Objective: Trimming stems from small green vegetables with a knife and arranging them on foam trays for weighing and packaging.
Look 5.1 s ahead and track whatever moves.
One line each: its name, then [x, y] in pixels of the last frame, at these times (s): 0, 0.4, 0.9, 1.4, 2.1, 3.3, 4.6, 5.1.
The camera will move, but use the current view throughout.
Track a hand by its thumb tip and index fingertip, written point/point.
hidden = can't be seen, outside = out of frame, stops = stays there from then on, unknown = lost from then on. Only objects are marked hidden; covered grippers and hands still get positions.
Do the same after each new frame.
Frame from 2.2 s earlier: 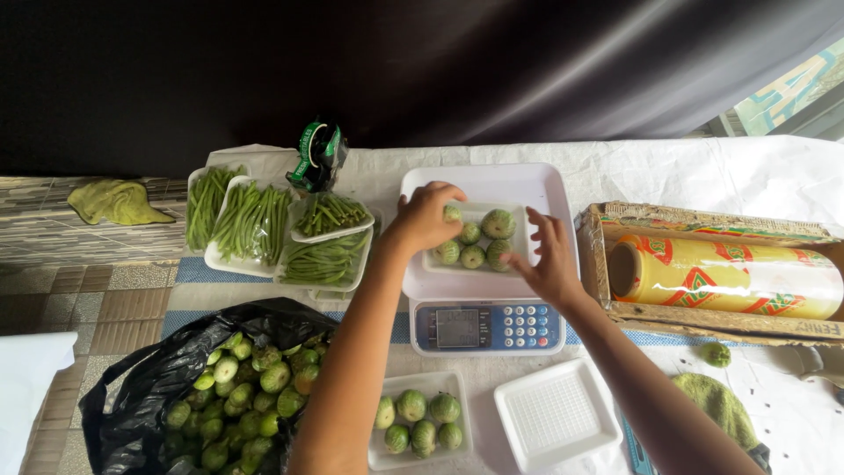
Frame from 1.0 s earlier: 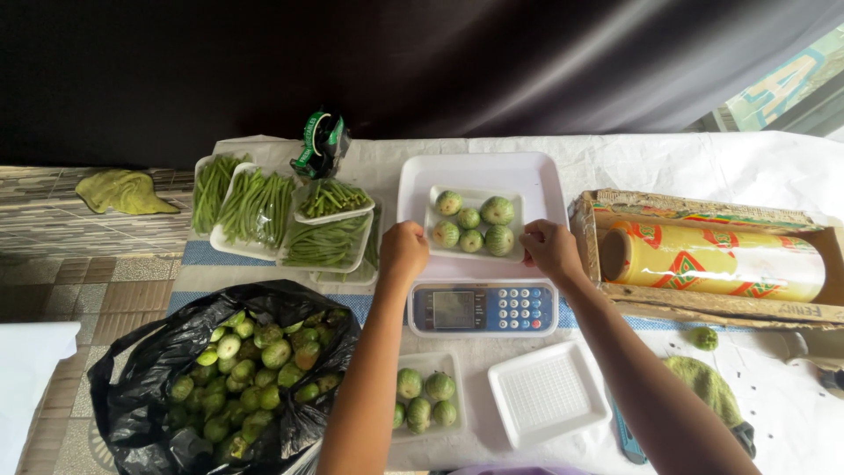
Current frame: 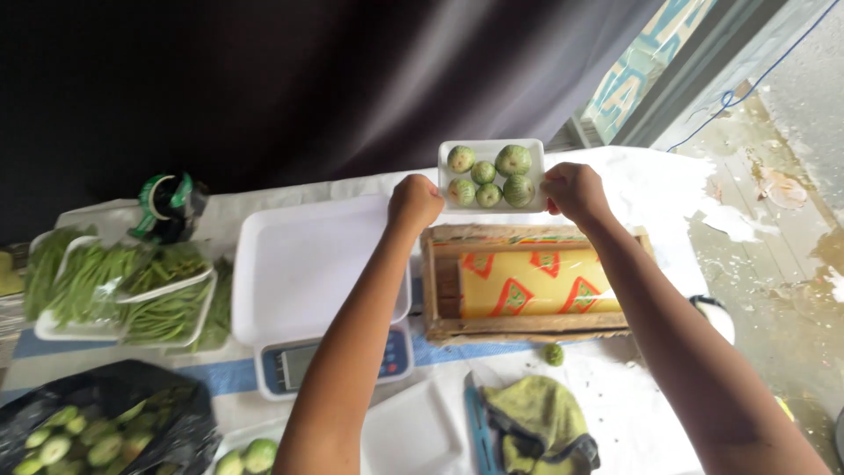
foam tray filled with round green eggplants: [491, 175] [517, 184] [514, 199] [518, 192] stops
white foam tray: [411, 433] [411, 433] [411, 433] [411, 433] [411, 433] [321, 269] stops
left hand: [434, 201]/[435, 195] [471, 195]/[470, 195] [473, 205]/[471, 206] [474, 193]/[474, 189] [398, 470]/[374, 464] [282, 292]/[262, 286] outside outside
right hand: [547, 185]/[547, 178] [561, 191]/[560, 190] [553, 207]/[553, 208] [561, 189]/[560, 183] [463, 395]/[459, 385] [371, 277]/[380, 261] outside [114, 470]/outside

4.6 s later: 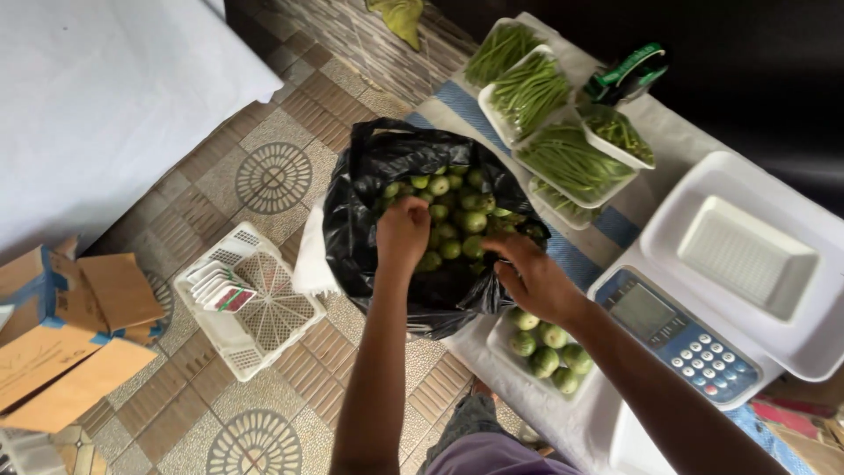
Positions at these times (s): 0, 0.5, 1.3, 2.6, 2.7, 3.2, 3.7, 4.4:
larger round green eggplant: hidden hidden hidden [688, 328] [740, 373] outside outside outside
smaller round green eggplant: hidden hidden hidden [632, 320] [671, 362] outside hidden hidden
left hand: [422, 214]/[427, 208] [393, 172]/[396, 139] [453, 190]/[451, 175] [620, 339]/[632, 304] [657, 383]/[688, 336] outside outside outside
right hand: [501, 258]/[477, 238] [492, 253]/[472, 252] [459, 176]/[481, 167] [701, 363]/[702, 307] [736, 411]/[760, 355] outside outside outside

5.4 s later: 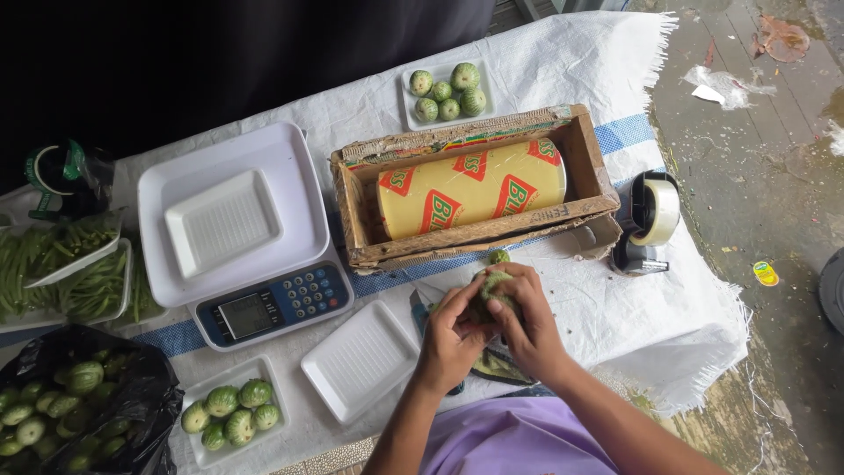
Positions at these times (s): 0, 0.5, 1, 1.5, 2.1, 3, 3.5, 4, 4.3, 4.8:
larger round green eggplant: [489, 296] [481, 299] [497, 291] [496, 299] [445, 315] [429, 331] [438, 325] [442, 315] [396, 313] [391, 327]
green and grey cloth: [502, 323] [493, 335] [506, 345] [511, 351] [489, 338] [460, 363] [426, 360] [441, 373] [461, 367] [495, 334]
left hand: [503, 323]/[483, 275] [487, 315]/[480, 286] [509, 308]/[479, 270] [491, 322]/[489, 283] [432, 337]/[440, 287] [415, 359]/[418, 293] [459, 344]/[435, 305] [461, 337]/[424, 305] [399, 326]/[375, 296] [375, 343]/[374, 299]
right hand: [493, 301]/[491, 297] [485, 306]/[481, 302] [511, 266]/[492, 272] [487, 266]/[483, 270] [511, 301]/[508, 285] [461, 310]/[454, 307] [453, 341]/[443, 323] [460, 292]/[448, 296] [481, 314]/[474, 300] [447, 366]/[445, 343]

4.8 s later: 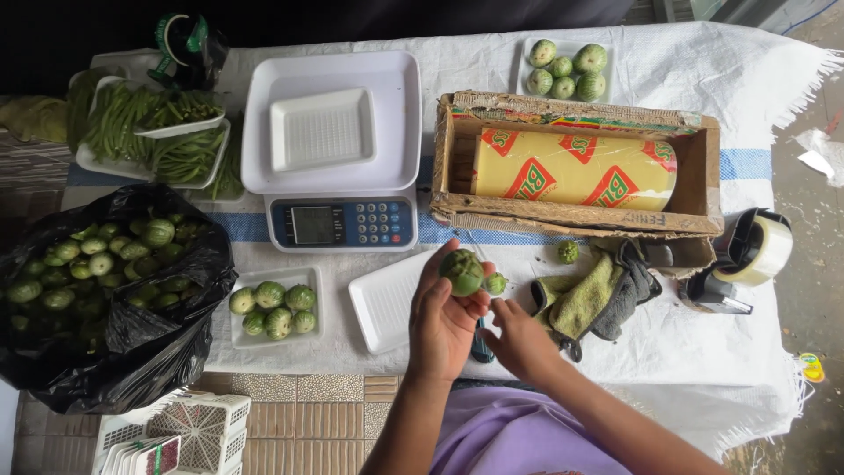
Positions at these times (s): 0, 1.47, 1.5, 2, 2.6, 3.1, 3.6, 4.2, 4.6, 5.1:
larger round green eggplant: [462, 272] [462, 282] [460, 281] [468, 290] [497, 316] [498, 321] [497, 324] [502, 331] [500, 324] [505, 320]
blue utility knife: [480, 342] [548, 327] [545, 325] [557, 321] [562, 364] [557, 360] [556, 359] [563, 359] [559, 350] [558, 337]
left hand: [444, 281]/[451, 242] [455, 302]/[444, 264] [452, 302]/[441, 264] [462, 310]/[451, 269] [500, 348]/[485, 294] [503, 351]/[480, 313] [514, 358]/[485, 326] [507, 355]/[500, 306] [499, 343]/[510, 291] [523, 356]/[514, 283]
right hand: [484, 335]/[488, 312] [557, 298]/[521, 286] [555, 299]/[524, 287] [558, 351]/[552, 338] [562, 381]/[538, 316] [546, 369]/[525, 297] [539, 367]/[527, 299] [543, 366]/[526, 296] [544, 364]/[528, 291] [540, 354]/[527, 289]

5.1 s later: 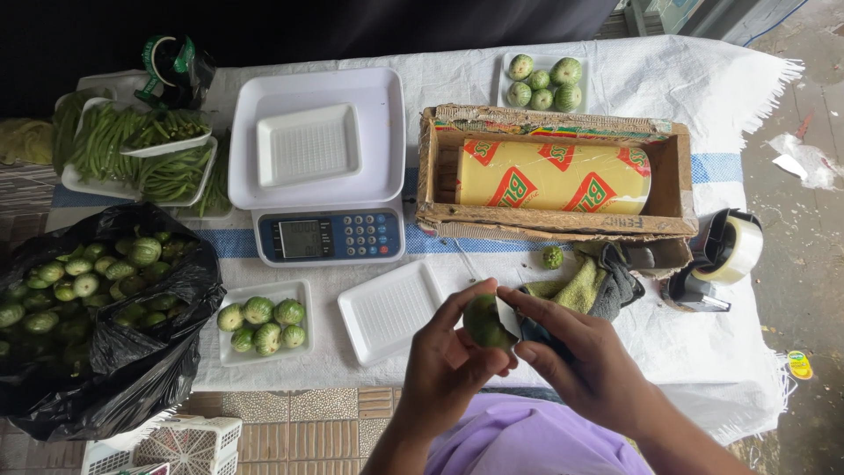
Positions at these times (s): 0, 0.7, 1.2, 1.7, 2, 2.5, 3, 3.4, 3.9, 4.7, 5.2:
larger round green eggplant: [487, 321] [485, 318] [471, 325] [480, 329] [482, 336] [480, 331] [485, 331] [474, 327] [485, 326] [479, 330] [397, 298]
blue utility knife: [533, 331] [530, 330] [523, 346] [533, 350] [539, 363] [535, 358] [536, 358] [532, 360] [531, 349] [491, 320] [424, 283]
left hand: [503, 354]/[495, 285] [493, 344]/[495, 283] [475, 332]/[492, 303] [504, 344]/[478, 318] [490, 362]/[495, 298] [507, 354]/[482, 323] [501, 373]/[475, 317] [476, 371]/[458, 304] [491, 368]/[474, 307] [467, 347]/[486, 291] [374, 326]/[401, 262]
right hand: [521, 352]/[507, 290] [514, 348]/[502, 287] [508, 360]/[498, 300] [524, 360]/[504, 298] [521, 383]/[509, 301] [525, 371]/[508, 305] [527, 374]/[511, 298] [517, 378]/[503, 296] [522, 364]/[509, 296] [504, 342]/[492, 303] [479, 303]/[468, 270]

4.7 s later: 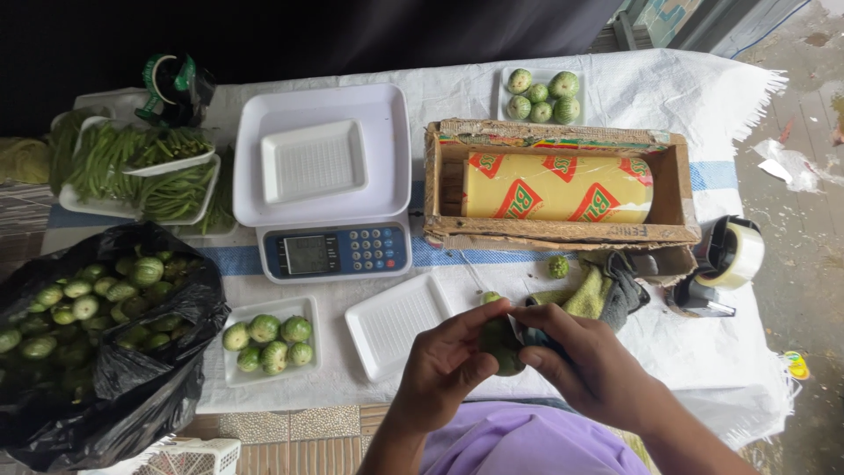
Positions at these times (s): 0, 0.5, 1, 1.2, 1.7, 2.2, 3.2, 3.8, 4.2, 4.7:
larger round green eggplant: [501, 344] [424, 316] [276, 182] [292, 158] stops
smaller round green eggplant: [491, 298] [491, 298] [491, 298] [491, 298] [491, 298] [491, 298] [501, 294] [552, 327] [565, 324] [580, 323]
blue utility knife: [538, 339] [500, 314] [489, 337] [486, 341] [487, 349] [494, 348] [573, 348] [566, 346] [500, 305] [500, 305]
left hand: [493, 363]/[505, 305] [402, 344]/[424, 279] [292, 199]/[268, 161] [303, 172]/[280, 138] [316, 170]/[292, 140] [326, 208]/[300, 186] [509, 309]/[505, 278] [540, 348]/[543, 300] [539, 320]/[566, 297] [577, 343]/[573, 293]
right hand: [527, 356]/[511, 317] [498, 317]/[483, 284] [489, 349]/[498, 312] [489, 353]/[495, 316] [488, 362]/[495, 325] [502, 360]/[497, 341] [567, 363]/[554, 326] [552, 346]/[533, 328] [544, 344]/[551, 349] [617, 293]/[613, 287]

